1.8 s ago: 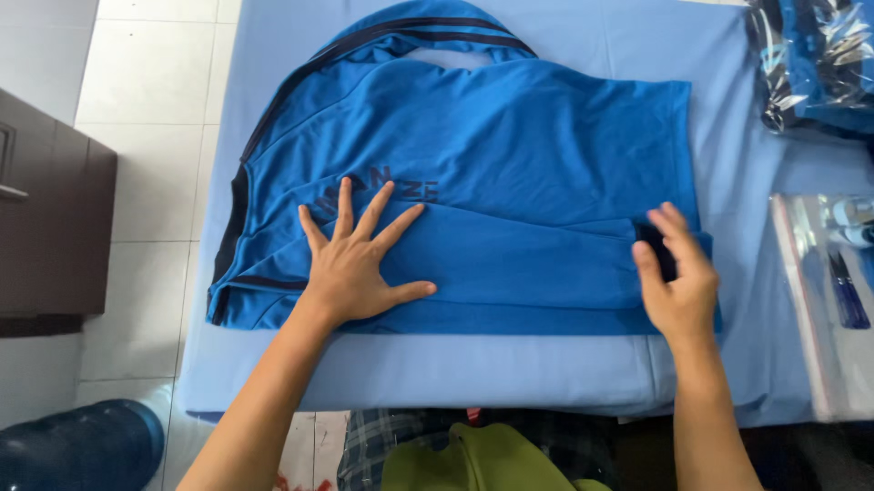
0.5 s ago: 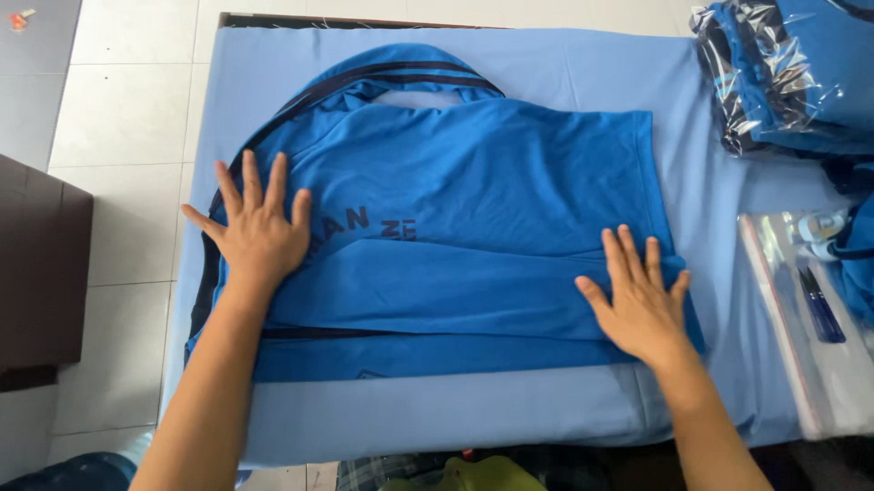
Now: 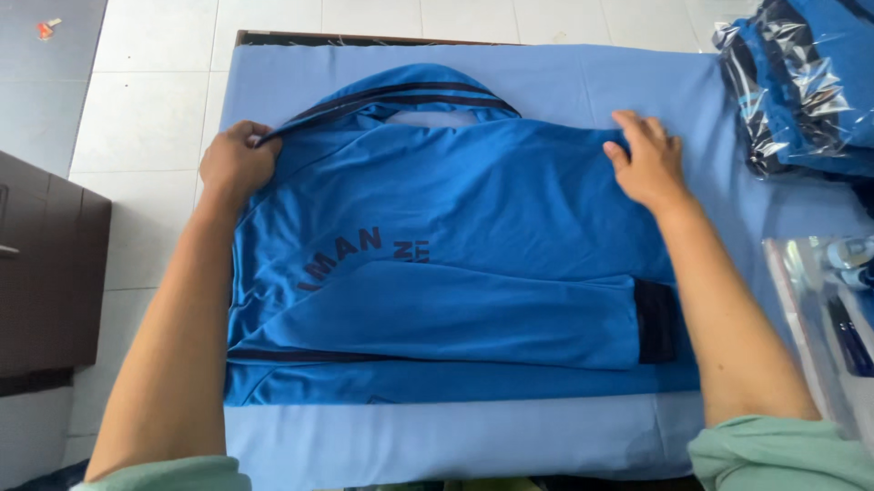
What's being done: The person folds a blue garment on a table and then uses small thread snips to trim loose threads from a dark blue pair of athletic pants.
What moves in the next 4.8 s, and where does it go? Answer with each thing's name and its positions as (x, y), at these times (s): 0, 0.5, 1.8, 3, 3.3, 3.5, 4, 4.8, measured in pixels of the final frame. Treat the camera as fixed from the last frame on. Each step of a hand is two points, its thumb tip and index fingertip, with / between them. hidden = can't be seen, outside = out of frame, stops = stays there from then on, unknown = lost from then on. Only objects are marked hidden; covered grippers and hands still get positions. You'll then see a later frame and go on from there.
blue long-sleeved shirt with navy collar: (457, 252) (475, 273) (458, 296) (469, 304) (468, 298) (475, 292) (467, 297) (460, 295)
left hand: (283, 148)/(270, 142) (213, 212)/(217, 208) (231, 228)/(238, 237) (201, 251)/(212, 217) (227, 230)/(219, 247) (232, 220)/(228, 226) (227, 213)/(229, 237) (379, 323)/(379, 310)
right hand: (607, 155)/(612, 123) (715, 223)/(708, 223) outside (656, 287)/(655, 243) (674, 266)/(672, 247) (706, 266)/(699, 258) (701, 298)/(695, 297) (672, 227)/(680, 216)

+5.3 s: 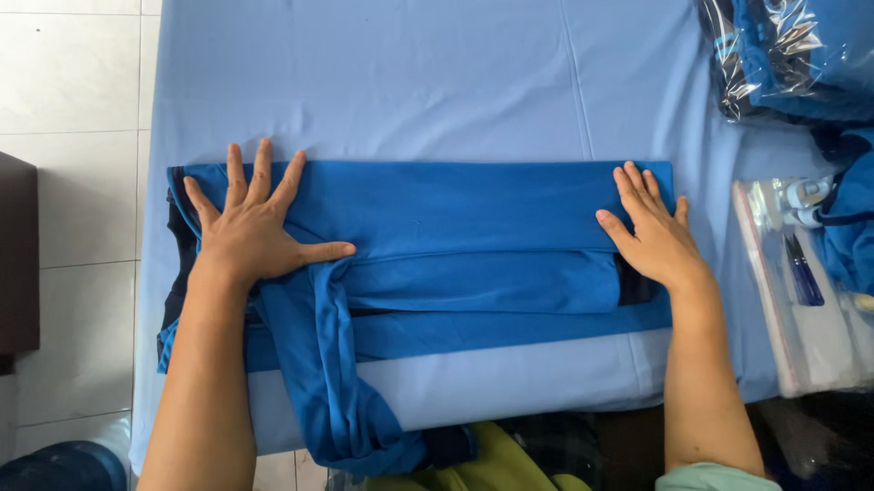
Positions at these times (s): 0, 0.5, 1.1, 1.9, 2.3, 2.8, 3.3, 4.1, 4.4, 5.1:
left hand: (358, 261)/(300, 157) (172, 161)/(155, 147) (131, 199)/(149, 180) (129, 192)/(163, 173) (96, 201)/(131, 181) (188, 165)/(185, 184) (177, 163)/(166, 176) (176, 162)/(168, 172) (171, 166)/(167, 180) (204, 188)/(226, 178)
right hand: (604, 217)/(621, 175) (588, 208)/(591, 209) (403, 226)/(405, 221) (426, 215)/(431, 232) (435, 213)/(445, 231) (433, 223)/(447, 239) (597, 438)/(605, 448) (597, 249)/(598, 223) (586, 213)/(622, 168) (403, 438)/(382, 438)

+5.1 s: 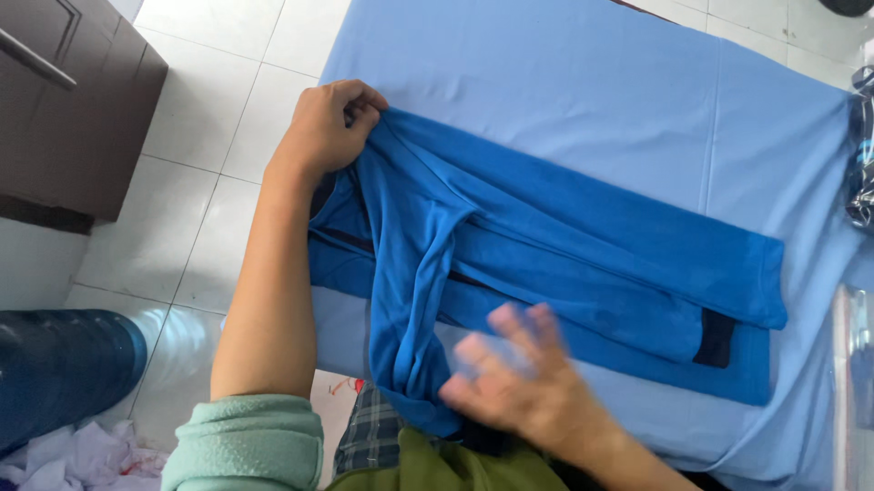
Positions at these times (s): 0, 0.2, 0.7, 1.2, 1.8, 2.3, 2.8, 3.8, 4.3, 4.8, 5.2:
blue long-sleeved shirt with navy collar: (539, 259) (537, 257) (524, 256) (527, 250) (522, 250) (520, 250) (523, 253) (517, 250) (519, 253) (523, 250) (513, 252)
left hand: (367, 122)/(386, 120) (371, 120)/(385, 121) (384, 108)/(378, 143) (388, 115)/(374, 146) (385, 116)/(376, 134) (385, 119)/(375, 132) (385, 121)/(375, 133) (382, 120)/(373, 133) (387, 124)/(377, 132) (397, 153)/(385, 131) (496, 276)/(491, 266)
right hand: (470, 400)/(468, 387) (394, 427)/(372, 427) (590, 314)/(584, 300) (678, 221)/(683, 215) (756, 227)/(744, 228) (763, 265)/(750, 264) (809, 316)/(793, 323) (756, 287)/(758, 326) (763, 320)/(782, 350) (725, 309)/(780, 264) (735, 272)/(736, 291)

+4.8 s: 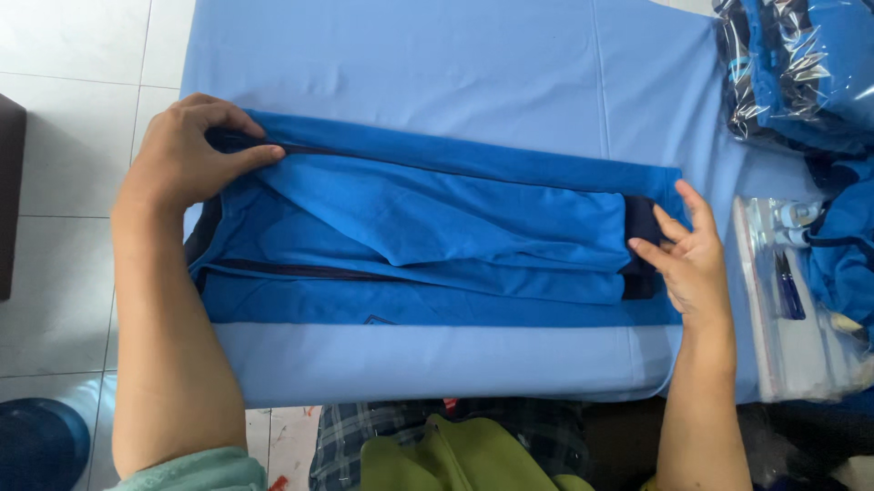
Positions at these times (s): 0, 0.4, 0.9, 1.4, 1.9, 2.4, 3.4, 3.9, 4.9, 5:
blue long-sleeved shirt with navy collar: (451, 232) (441, 235) (435, 235) (439, 240) (440, 237) (453, 232) (426, 237) (428, 237) (424, 238) (418, 236)
left hand: (281, 164)/(263, 142) (417, 269)/(409, 260) (424, 246)/(424, 208) (347, 182)/(339, 184) (481, 224)/(493, 159) (627, 301)/(632, 235) (595, 236)/(607, 181) (587, 234)/(567, 188) (614, 248)/(567, 226) (585, 232)/(558, 236)
right hand: (641, 248)/(679, 195) (643, 210)/(648, 228) (654, 197)/(674, 177) (592, 221)/(607, 185) (645, 228)/(684, 233) (662, 245)/(663, 240) (631, 261)/(633, 207) (586, 223)/(599, 175) (567, 327)/(568, 320) (541, 366)/(534, 360)

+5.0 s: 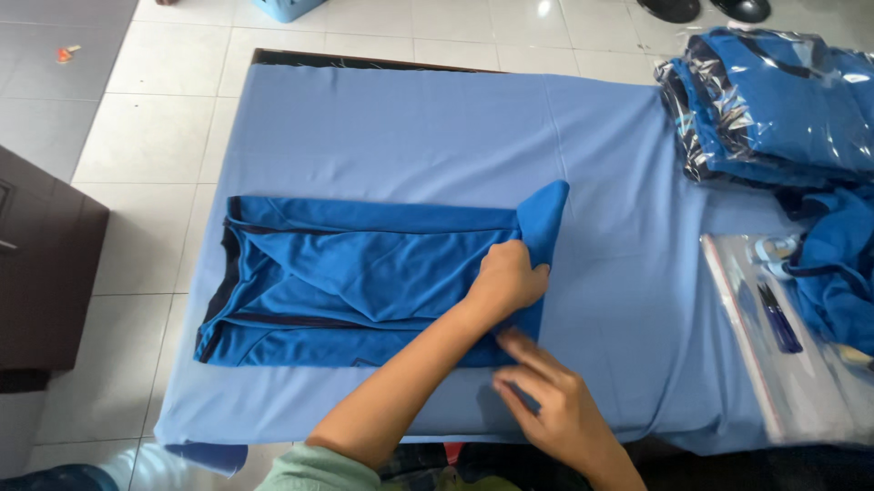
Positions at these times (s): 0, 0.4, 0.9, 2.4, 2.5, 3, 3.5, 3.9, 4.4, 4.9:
blue long-sleeved shirt with navy collar: (396, 284) (428, 269) (353, 271) (463, 267) (464, 268) (455, 283) (454, 284) (457, 283) (453, 283) (448, 288)
left hand: (547, 274)/(526, 280) (548, 248)/(524, 220) (280, 262)/(298, 238) (335, 163)/(323, 189) (363, 191)/(352, 213) (367, 206)/(360, 216) (351, 209)/(358, 213) (351, 211)/(354, 213) (462, 273)/(436, 205) (389, 217)/(356, 164)
right hand: (501, 392)/(496, 388) (478, 301)/(482, 281) (368, 399)/(374, 354) (557, 197)/(540, 194) (535, 215)/(519, 212) (513, 197)/(514, 206) (508, 201)/(532, 185) (496, 199)/(539, 180) (489, 196)/(509, 155) (479, 223)/(521, 216)

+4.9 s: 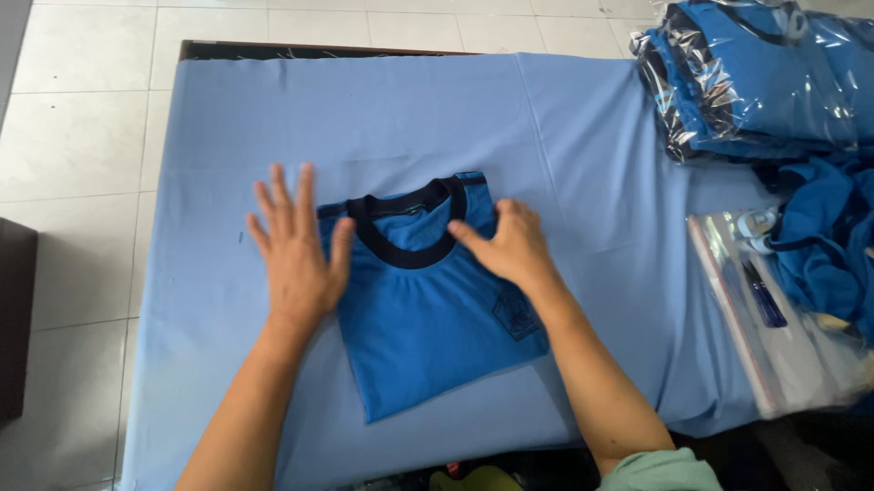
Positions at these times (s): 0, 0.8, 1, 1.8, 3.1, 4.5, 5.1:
blue long-sleeved shirt with navy collar: (430, 297) (600, 134) (614, 126) (611, 108) stops
stack of blue shirts in clear bags: (744, 79) (744, 79) (744, 79) (744, 79) (777, 81) (799, 52) (803, 54)
left hand: (358, 238)/(314, 181) (271, 194)/(228, 168) (272, 188)/(229, 162) (276, 183)/(230, 157) (281, 185)/(233, 159) unknown
right hand: (459, 231)/(501, 216) (637, 80)/(657, 59) (650, 68)/(676, 45) (573, 121)/(610, 88) (687, 159)/(688, 131) (687, 105)/(688, 68) (705, 99)/(709, 64)

